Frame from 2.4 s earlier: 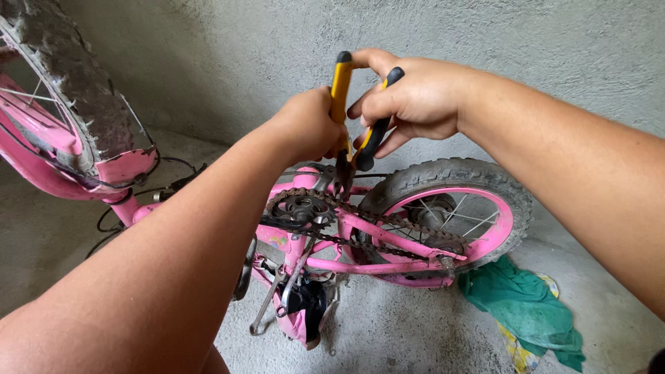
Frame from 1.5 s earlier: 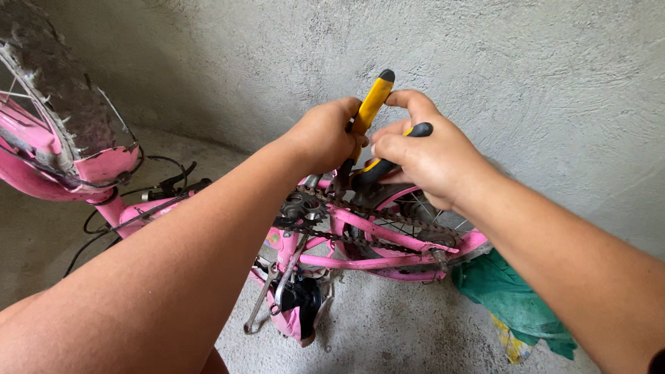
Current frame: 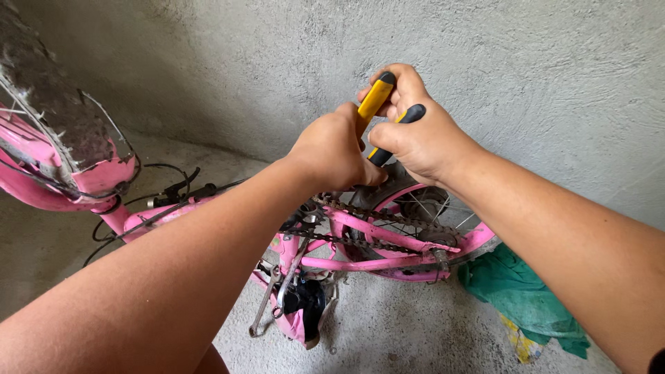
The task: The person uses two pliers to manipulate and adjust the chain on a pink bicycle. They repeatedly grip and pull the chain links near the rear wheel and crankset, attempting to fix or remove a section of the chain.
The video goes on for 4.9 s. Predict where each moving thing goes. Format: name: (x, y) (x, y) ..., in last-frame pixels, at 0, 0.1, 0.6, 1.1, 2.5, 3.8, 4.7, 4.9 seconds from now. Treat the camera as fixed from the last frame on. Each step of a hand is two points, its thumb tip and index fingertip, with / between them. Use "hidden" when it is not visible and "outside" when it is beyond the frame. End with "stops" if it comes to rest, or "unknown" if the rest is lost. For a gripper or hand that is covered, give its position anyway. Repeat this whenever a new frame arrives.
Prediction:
yellow and black pliers: (374, 140) (372, 138) (384, 160) (385, 166) (372, 143) (477, 166) (475, 162) (454, 157)
left hand: (380, 183)/(355, 126) (379, 182)/(356, 131) (378, 204)/(368, 146) (372, 202)/(366, 140) (315, 137)/(309, 107) (327, 201)/(324, 194) (323, 201)/(310, 192) (352, 171)/(350, 142)
right hand: (376, 134)/(375, 79) (372, 131)/(372, 81) (385, 163)/(397, 106) (376, 182)/(400, 122) (381, 131)/(380, 88) (520, 144)/(545, 83) (522, 140)/(549, 83) (494, 135)/(518, 76)

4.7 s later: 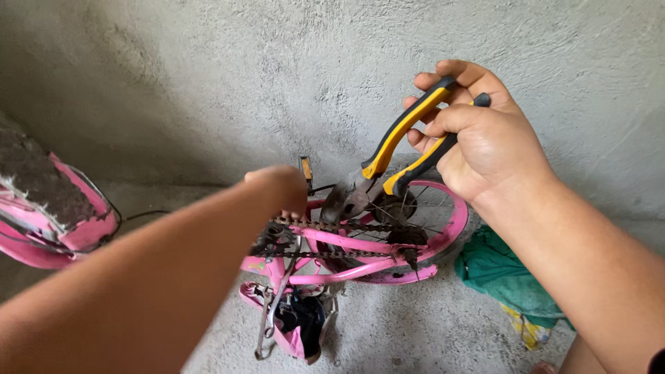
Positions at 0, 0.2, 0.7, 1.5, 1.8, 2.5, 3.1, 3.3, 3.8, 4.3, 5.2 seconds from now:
yellow and black pliers: (400, 152) (382, 151) (326, 144) (324, 156) (321, 157) (323, 148) (333, 166) (334, 181) (332, 169) (316, 149) (325, 159)
left hand: (300, 214)/(290, 208) (312, 181)/(310, 156) (322, 150)/(310, 145) (323, 159)/(315, 151) (324, 161)/(316, 150) (324, 152)/(328, 161) (344, 214)/(319, 178) (335, 227)/(325, 186) (321, 157)/(330, 142) (308, 138)/(304, 126) (309, 139)/(310, 139)
right hand: (434, 124)/(441, 70) (410, 124)/(414, 70) (339, 119)/(343, 59) (331, 143)/(335, 98) (320, 142)/(321, 103) (322, 112)/(313, 84) (343, 143)/(338, 102) (350, 176)/(350, 125) (352, 153)/(357, 97) (313, 118)/(299, 79) (350, 139)/(348, 76)

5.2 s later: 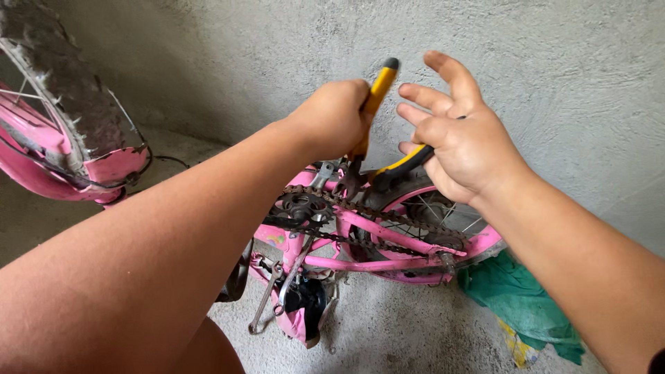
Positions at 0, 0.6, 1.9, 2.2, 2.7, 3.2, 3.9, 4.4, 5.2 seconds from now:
yellow and black pliers: (377, 143) (369, 139) (376, 135) (376, 131) (376, 128) (380, 125) (394, 172) (388, 157) (360, 122)
left hand: (362, 118)/(360, 117) (362, 110)/(358, 110) (375, 113)/(374, 107) (366, 110)/(365, 107) (364, 111)/(364, 106) (396, 168)/(366, 122) (386, 214)/(396, 157) (377, 146)/(379, 142) (352, 108)/(347, 98)
right hand: (420, 128)/(431, 59) (393, 120)/(402, 68) (397, 106)/(380, 64) (393, 100)/(391, 50) (394, 98)/(374, 53) (397, 104)/(381, 65) (407, 189)/(427, 124) (406, 167)/(429, 97) (384, 92)/(389, 31)

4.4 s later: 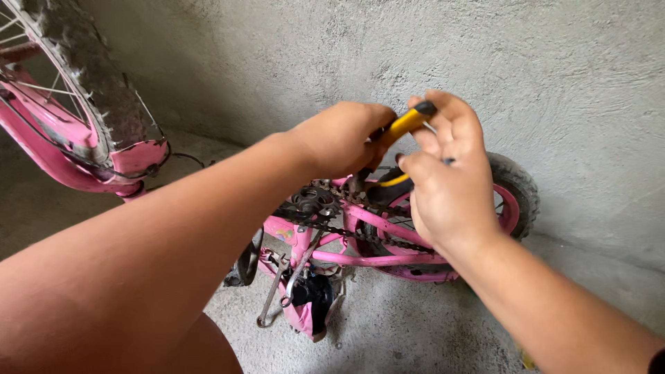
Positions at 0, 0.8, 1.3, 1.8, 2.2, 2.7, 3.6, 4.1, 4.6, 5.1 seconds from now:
yellow and black pliers: (391, 156) (364, 122) (369, 123) (378, 122) (391, 157) (383, 130) (364, 123) (359, 120) (362, 122) (375, 123)
left hand: (380, 146)/(383, 142) (356, 108)/(351, 99) (373, 112)/(366, 107) (390, 162)/(363, 116) (382, 206)/(388, 143) (373, 118)/(378, 105) (356, 119)/(353, 100) (355, 117)/(352, 97) (353, 113)/(353, 100) (365, 111)/(364, 98)
right hand: (408, 166)/(431, 97) (387, 92)/(392, 32) (388, 88)/(374, 52) (392, 92)/(377, 56) (408, 159)/(420, 100) (416, 118)/(435, 52) (377, 77)/(381, 31) (366, 80)/(365, 33) (367, 81)/(347, 58) (386, 84)/(368, 50)

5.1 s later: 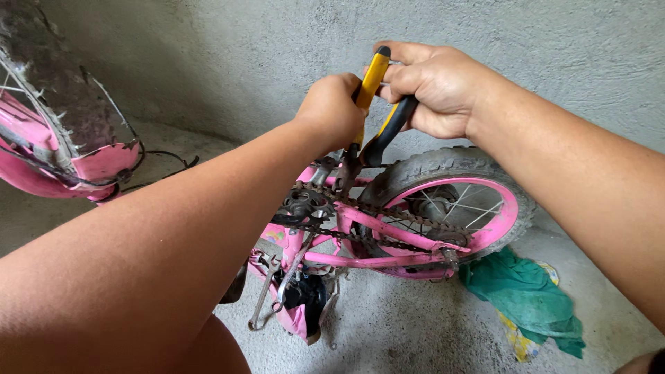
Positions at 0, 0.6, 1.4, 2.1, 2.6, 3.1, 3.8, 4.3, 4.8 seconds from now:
yellow and black pliers: (372, 123) (375, 139) (362, 123) (368, 122) (369, 123) (393, 156) (363, 125) (372, 126) (384, 124)
left hand: (363, 111)/(361, 97) (379, 118)/(382, 108) (350, 99)/(348, 87) (360, 107)/(361, 92) (357, 112)/(366, 101) (393, 142)/(398, 128) (353, 102)/(354, 92) (373, 108)/(373, 96) (398, 166)/(371, 115)
right hand: (385, 83)/(366, 49) (403, 118)/(393, 71) (400, 105)/(412, 55) (382, 83)/(391, 41) (384, 84)/(367, 49) (414, 147)/(413, 98) (391, 114)/(399, 42) (389, 96)/(383, 49) (401, 92)/(389, 55)

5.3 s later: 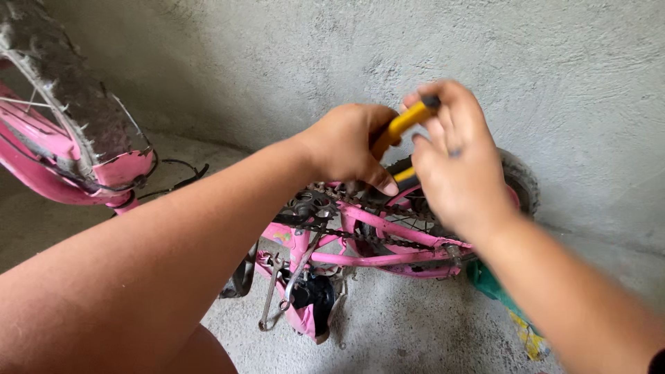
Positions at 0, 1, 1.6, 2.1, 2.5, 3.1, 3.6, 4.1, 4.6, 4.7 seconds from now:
yellow and black pliers: (393, 156) (372, 128) (388, 152) (374, 130) (372, 126) (373, 130) (378, 130) (398, 182) (365, 135) (364, 136)
left hand: (386, 192)/(384, 148) (376, 113)/(381, 103) (385, 131)/(389, 127) (371, 110)/(377, 106) (373, 110)/(381, 97) (373, 114)/(381, 104) (376, 118)/(386, 108) (402, 167)/(413, 155) (350, 96)/(357, 88) (350, 95)/(355, 88)
right hand: (422, 151)/(428, 92) (389, 107)/(375, 53) (431, 153)/(454, 80) (397, 110)/(402, 41) (390, 99)/(391, 38) (392, 105)/(388, 45) (396, 107)/(387, 61) (418, 190)/(438, 135) (412, 129)/(423, 53) (413, 139)/(425, 67)

